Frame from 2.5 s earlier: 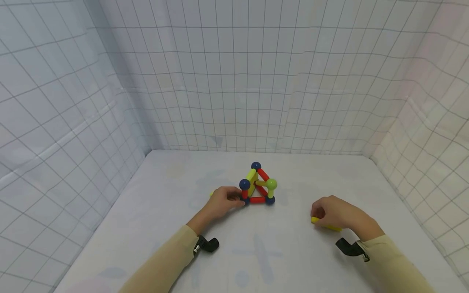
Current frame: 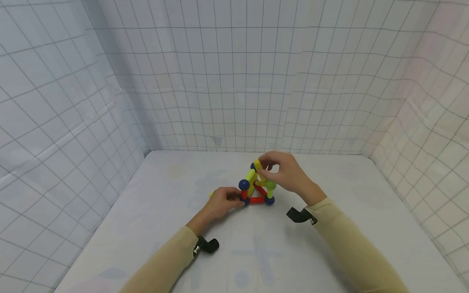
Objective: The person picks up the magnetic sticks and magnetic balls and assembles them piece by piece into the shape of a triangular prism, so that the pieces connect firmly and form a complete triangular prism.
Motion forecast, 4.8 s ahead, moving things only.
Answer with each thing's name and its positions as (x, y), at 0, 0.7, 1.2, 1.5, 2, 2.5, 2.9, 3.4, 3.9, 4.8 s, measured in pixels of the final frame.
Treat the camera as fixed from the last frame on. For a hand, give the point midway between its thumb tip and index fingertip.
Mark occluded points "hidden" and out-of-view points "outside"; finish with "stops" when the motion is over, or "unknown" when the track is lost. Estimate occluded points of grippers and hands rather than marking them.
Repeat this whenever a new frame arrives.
yellow magnetic stick: (261, 172) (258, 186) (259, 190) stops
left hand: (236, 199) (236, 199) (236, 199) (236, 199) (236, 199) (236, 199) (236, 199) (235, 197) (211, 182) (209, 192)
right hand: (250, 168) (247, 183) (247, 187) (247, 188) (246, 189) (248, 183) (275, 178) (261, 196) stops

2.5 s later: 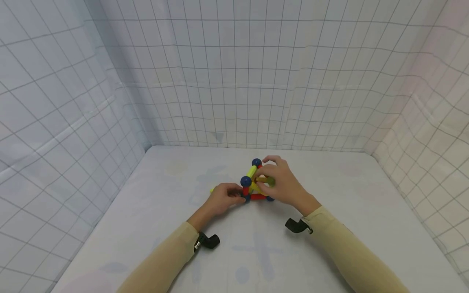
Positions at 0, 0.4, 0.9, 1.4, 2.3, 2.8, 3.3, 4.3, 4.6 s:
lime green magnetic stick: (214, 190) (214, 190) (214, 190) (214, 190) (217, 190) (218, 188) (226, 179) (247, 172) (257, 175)
left hand: (237, 196) (238, 196) (236, 194) (212, 179) (210, 189) (212, 187) (220, 179) (240, 173) (250, 176)
right hand: (249, 180) (277, 175) (262, 193) stops

